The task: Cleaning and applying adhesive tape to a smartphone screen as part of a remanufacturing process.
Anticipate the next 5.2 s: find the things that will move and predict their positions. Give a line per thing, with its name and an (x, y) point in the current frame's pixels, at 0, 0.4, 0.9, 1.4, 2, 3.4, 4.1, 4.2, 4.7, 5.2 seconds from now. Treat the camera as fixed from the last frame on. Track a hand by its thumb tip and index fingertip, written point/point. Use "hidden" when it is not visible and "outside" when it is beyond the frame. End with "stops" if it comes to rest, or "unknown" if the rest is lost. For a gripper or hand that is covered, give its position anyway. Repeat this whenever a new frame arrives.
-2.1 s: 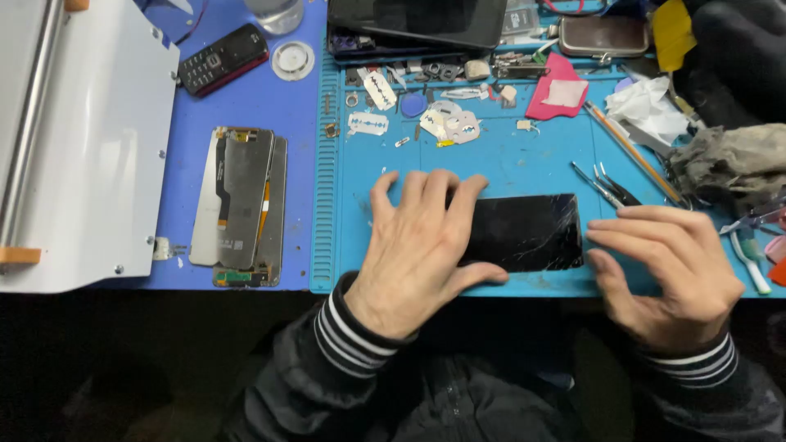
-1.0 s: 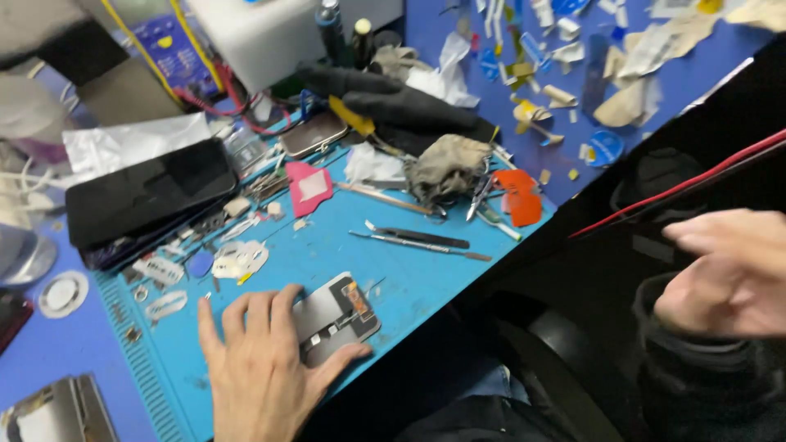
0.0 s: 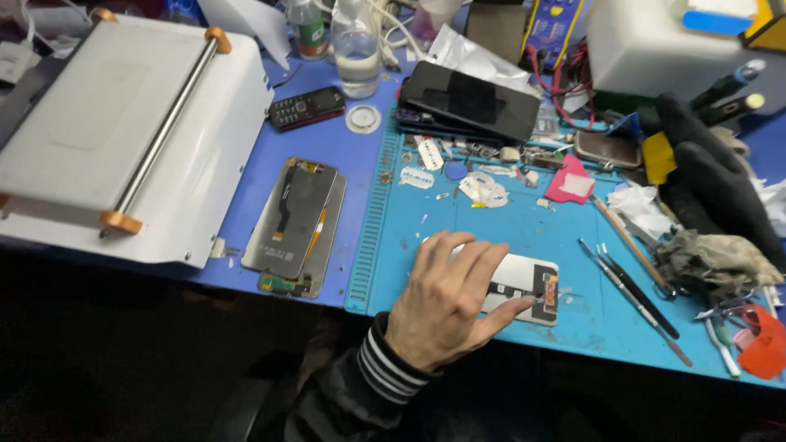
roll of masking tape: hidden (513, 302) (522, 291) (543, 293) (567, 281) (570, 288) (592, 304) (611, 291) (597, 292) (580, 304)
small piece of masking tape: hidden hidden hidden hidden hidden hidden (558, 330) (560, 293) (534, 311) (544, 321)
left hand: (530, 305)/(502, 253) (494, 343)/(465, 254) (527, 335)/(499, 238) (541, 339)/(523, 259) (535, 350)/(562, 322) (547, 319)/(531, 306) (517, 319)/(522, 321) (475, 299)/(485, 310) (566, 315)/(544, 280) (547, 310)/(555, 307)

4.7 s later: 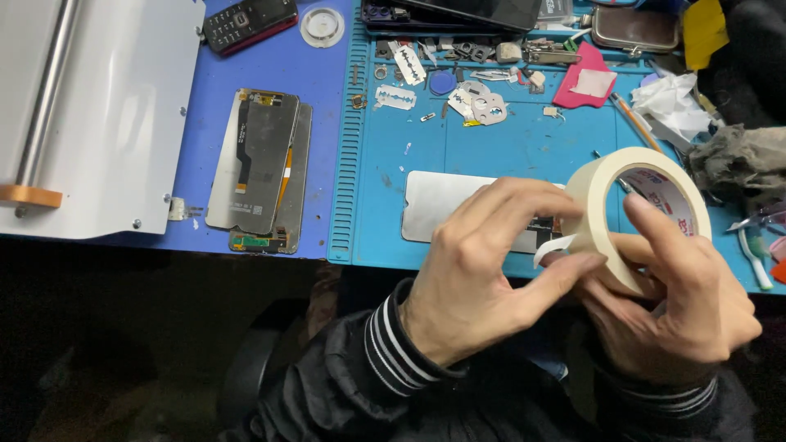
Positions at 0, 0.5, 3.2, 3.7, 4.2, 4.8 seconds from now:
roll of masking tape: (636, 222) (613, 239) hidden hidden hidden hidden
small piece of masking tape: (553, 248) (566, 264) (465, 221) (457, 239) (497, 273) (594, 180)
left hand: (600, 262)/(573, 217) (575, 256)/(586, 252) (480, 215)/(470, 227) (413, 228)/(469, 232) (510, 275)/(499, 274) (517, 267)/(486, 215)
right hand: (556, 249)/(643, 207) (576, 263)/(593, 209) unknown

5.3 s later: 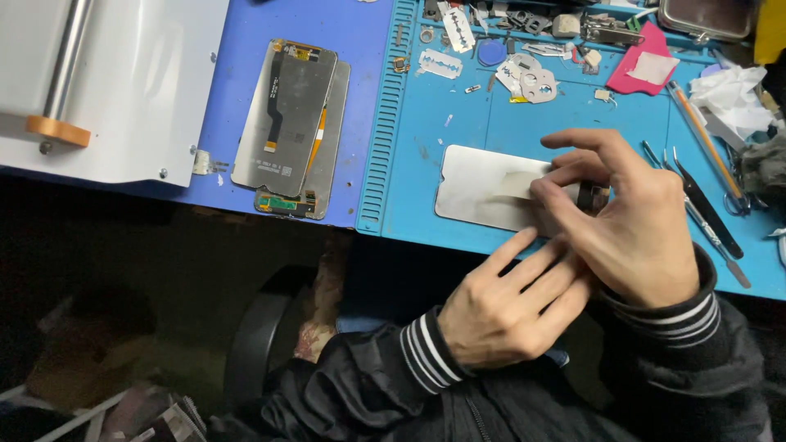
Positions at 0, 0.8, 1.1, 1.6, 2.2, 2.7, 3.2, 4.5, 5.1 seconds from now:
left hand: (575, 292)/(591, 269) (540, 251)/(517, 193) (528, 261)/(516, 204) (530, 265)/(519, 200) (552, 263)/(536, 178) (551, 268)/(513, 177) (524, 276)/(515, 182) (572, 274)/(534, 193) (523, 203)/(518, 149)
right hand: (541, 183)/(550, 142) (581, 165)/(593, 140) (491, 264)/(514, 191) (491, 268)/(538, 178) (532, 256)/(588, 177) (529, 263)/(586, 171) (577, 263)/(645, 189) (719, 190)/(734, 181) (720, 187)/(728, 182)

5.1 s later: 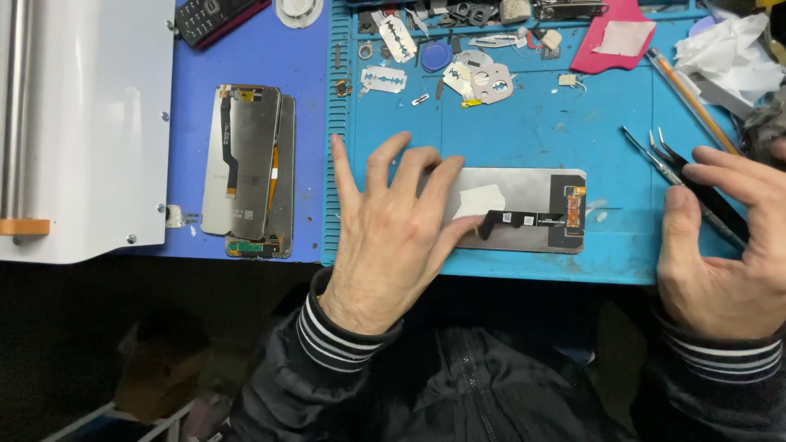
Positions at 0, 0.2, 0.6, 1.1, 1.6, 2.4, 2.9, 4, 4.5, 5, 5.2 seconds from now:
cracked smartphone screen: (494, 209) (494, 209) (494, 209) (481, 205) (496, 228) (472, 152) (499, 199) (527, 211) (520, 198) stops
small piece of masking tape: (479, 201) (479, 201) (479, 201) (467, 198) (482, 225) hidden hidden hidden hidden hidden hidden
frayed gray rag: (766, 128) (766, 128) (766, 128) (766, 128) (766, 128) (766, 128) (766, 128) (766, 128) (766, 128) (629, 254) (543, 304)
left hand: (472, 217)/(453, 165) (478, 220)/(453, 163) (489, 246)/(444, 191) (487, 259)/(448, 137) (461, 263)/(479, 158) (439, 200)/(452, 196) (486, 251)/(468, 211) (542, 253)/(516, 151) (545, 251)/(539, 148) (531, 299)/(528, 180) (488, 307)/(536, 255)
right hand: (688, 181)/(697, 174) (692, 181)/(701, 175) (686, 180)/(693, 173) (681, 177)/(689, 170) (705, 202)/(724, 179) (591, 191)/(574, 179) (580, 251)/(586, 210) (742, 165)/(737, 162) outside (674, 251)/(683, 217) (576, 275)/(575, 256)

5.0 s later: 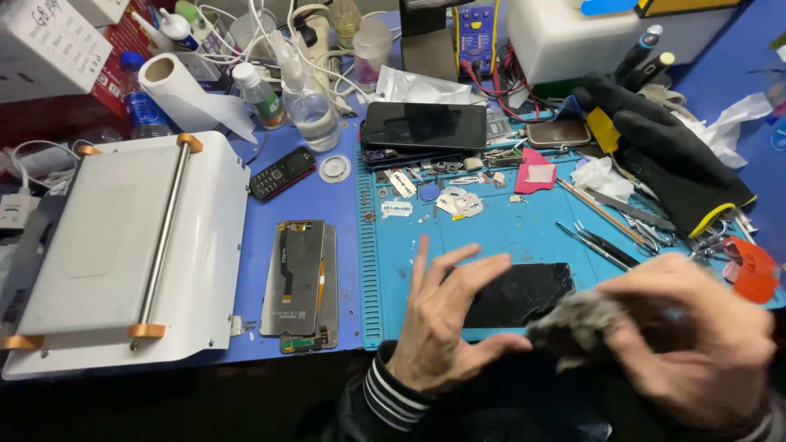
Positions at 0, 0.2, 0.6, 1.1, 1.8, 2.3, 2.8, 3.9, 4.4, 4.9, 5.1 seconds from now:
frayed gray rag: (596, 325) (543, 364) (564, 347) (539, 308) (521, 324) (480, 302) (455, 280) (420, 363) (375, 401) (441, 379) (457, 352)
clear spray bottle: (308, 102) (308, 102) (308, 102) (308, 102) (308, 102) (308, 102) (308, 102) (308, 102) (291, 95) (582, 304) (594, 430)
left hand: (531, 344)/(508, 267) (504, 357)/(524, 309) (500, 373)/(542, 325) (447, 275)/(450, 264) (443, 270)/(461, 245) (422, 286)/(432, 297) (473, 331)/(447, 278) (395, 357)/(409, 345) (359, 405)/(376, 394) (408, 353)/(437, 364) (430, 320)/(415, 364)
right hand: (616, 311)/(612, 287) (552, 320)/(547, 306) (601, 282)/(596, 273) (613, 262)/(620, 254) (529, 295)/(521, 287) (527, 268)/(500, 244) (504, 385)/(462, 282) (399, 195)/(400, 126) (264, 65)/(282, 27) (583, 262)/(559, 214) (637, 429)/(534, 344)

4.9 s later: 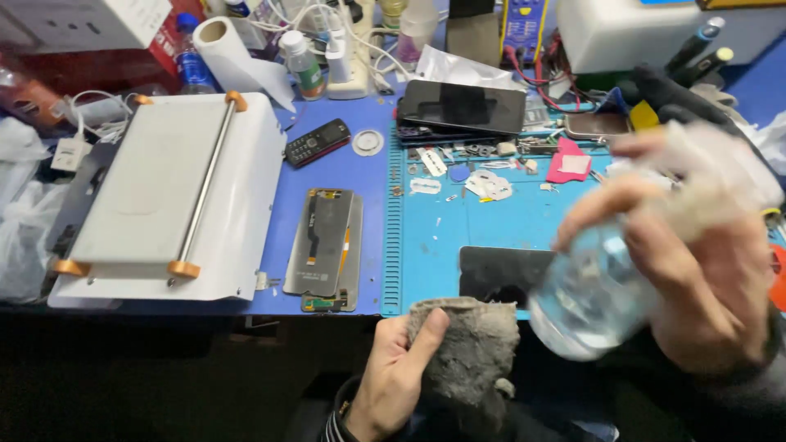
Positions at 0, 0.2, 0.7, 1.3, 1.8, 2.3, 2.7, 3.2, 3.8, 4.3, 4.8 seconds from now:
frayed gray rag: (467, 347) (488, 323) (490, 316) (482, 343) (439, 374) (457, 355) (533, 334) (566, 311) (639, 365) (595, 310) (562, 270)
clear spray bottle: (624, 264) (622, 396) (562, 397) (572, 247) (361, 62) (363, 77) (363, 77) hidden hidden hidden hidden
left hand: (442, 314)/(466, 329) (463, 286)/(446, 328) (464, 283)/(439, 327) (454, 307)/(441, 347) (406, 341)/(382, 378) (427, 330)/(464, 338) (519, 303)/(541, 303) (543, 271)/(540, 283) (591, 371)/(597, 360) (523, 325)/(488, 240) (511, 321)/(486, 253)
right hand: (634, 215)/(608, 176) (671, 384)/(565, 316) (571, 384)/(524, 360) (587, 196)/(540, 178) (344, 31)/outside (409, 241)/(400, 202) (543, 342)/(540, 326) (622, 315)/(594, 305) (690, 353)/(672, 347) (618, 328)/(596, 315) (563, 298)/(550, 277)

